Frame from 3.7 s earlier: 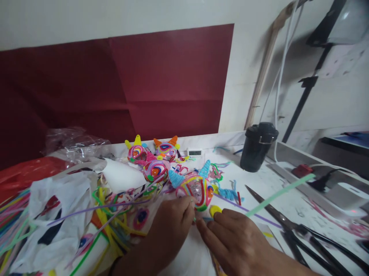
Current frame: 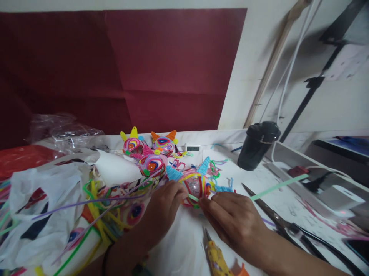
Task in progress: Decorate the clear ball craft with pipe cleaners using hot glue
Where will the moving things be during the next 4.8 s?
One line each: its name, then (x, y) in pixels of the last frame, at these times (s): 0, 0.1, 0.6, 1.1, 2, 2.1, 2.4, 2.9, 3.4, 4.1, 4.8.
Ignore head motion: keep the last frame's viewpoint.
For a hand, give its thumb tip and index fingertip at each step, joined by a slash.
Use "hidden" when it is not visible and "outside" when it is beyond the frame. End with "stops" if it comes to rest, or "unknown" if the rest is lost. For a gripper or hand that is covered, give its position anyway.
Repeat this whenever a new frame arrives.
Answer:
light green pipe cleaner: (257, 197) (253, 193) (245, 189) (243, 189) (239, 190) (239, 190) (239, 190) (240, 191) (249, 201) (246, 191) (243, 180)
left hand: (184, 190)/(185, 198) (182, 189)/(184, 193) (178, 187)/(182, 188) (182, 194)/(187, 190) (181, 194)/(187, 191) (182, 194)/(187, 190) (183, 193)/(190, 186) (184, 194)/(191, 186) (184, 194)/(192, 187) (188, 199)/(194, 195) (186, 199)/(194, 196)
right hand: (208, 206)/(208, 219) (206, 203)/(203, 208) (202, 195)/(199, 199) (199, 195)/(197, 197) (196, 195)/(193, 194) (196, 195)/(194, 195) (197, 192)/(193, 194) (196, 195)/(194, 195) (205, 200)/(196, 198) (207, 198)/(197, 201) (202, 196)/(197, 201)

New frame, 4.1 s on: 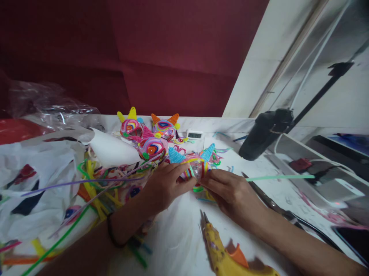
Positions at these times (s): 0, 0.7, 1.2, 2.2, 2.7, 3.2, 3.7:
light green pipe cleaner: (253, 179) (250, 168) (246, 164) (245, 157) (244, 158) (240, 160) (241, 163)
right hand: (209, 184)/(198, 186) (204, 181)/(198, 186) (203, 181)/(197, 184) (206, 175)/(199, 178) (206, 176)/(201, 179) (203, 180)/(199, 185) (203, 182)/(198, 188)

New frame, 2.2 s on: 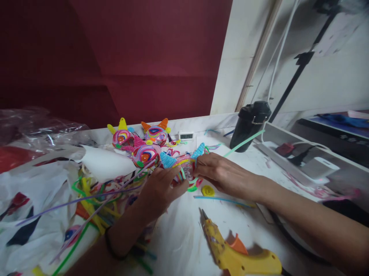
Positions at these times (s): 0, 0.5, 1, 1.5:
right hand: (198, 175)/(192, 178) (199, 175)/(194, 179) (197, 180)/(193, 185) (196, 182)/(193, 188)

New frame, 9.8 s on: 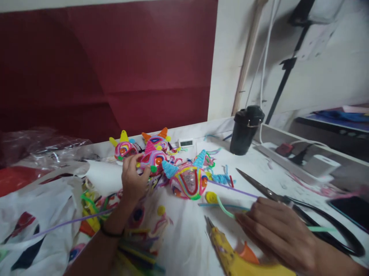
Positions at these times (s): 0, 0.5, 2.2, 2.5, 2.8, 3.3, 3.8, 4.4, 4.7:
light green pipe cleaner: hidden (273, 242) (230, 253) (213, 247) (263, 220) (252, 193) (240, 175) (234, 172) (233, 171)
ball craft with pink horns: (152, 160) (146, 168) stops
left hand: (148, 164)/(145, 156) (173, 191)/(179, 181) (212, 233)/(215, 237) (206, 230)/(202, 213) (196, 217)/(193, 211) (187, 194)/(188, 201) (172, 182)/(177, 180) (179, 187)/(181, 180) (179, 188)/(183, 179)

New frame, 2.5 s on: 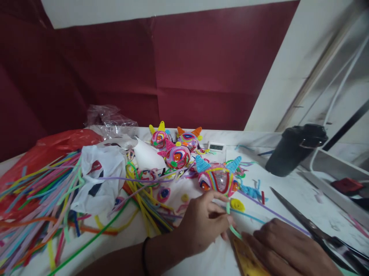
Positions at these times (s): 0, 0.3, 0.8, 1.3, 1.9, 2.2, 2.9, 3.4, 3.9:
light green pipe cleaner: (239, 236) (306, 230) (297, 202) (285, 184) (276, 181) (276, 180) (276, 182) (295, 201) (276, 193)
left hand: (233, 221)/(229, 207) (225, 208)/(221, 202) (220, 185)/(219, 192) (204, 173)/(208, 172) (208, 179)/(212, 174) (208, 180)/(214, 174) (209, 181)/(217, 175) (210, 182)/(216, 177) (208, 185)/(214, 182)
right hand: (264, 251)/(247, 245) (246, 224)/(232, 224) (240, 201)/(230, 201) (233, 187)/(227, 187) (228, 186)/(223, 186) (226, 185)/(223, 185) (225, 184)/(219, 184) (240, 194)/(228, 190) (238, 195)/(221, 190)

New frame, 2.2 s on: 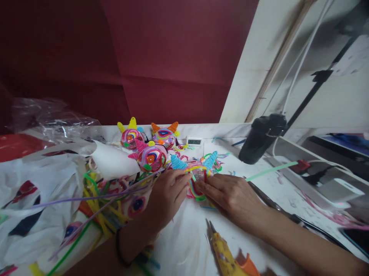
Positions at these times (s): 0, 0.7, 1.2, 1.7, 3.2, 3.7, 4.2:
light green pipe cleaner: (251, 178) (251, 180) (269, 199) (252, 192) (221, 194) (223, 190) (223, 189)
yellow hot glue gun: (228, 259) (228, 259) (228, 259) (228, 259) (228, 259) outside outside
left hand: (185, 184)/(191, 177) (186, 186)/(194, 178) (187, 187)/(193, 180) (186, 190)/(192, 186) (188, 190)/(194, 187) stops
right hand: (203, 190)/(200, 189) (202, 189)/(197, 188) (218, 198)/(205, 194) (216, 200)/(198, 196) unknown

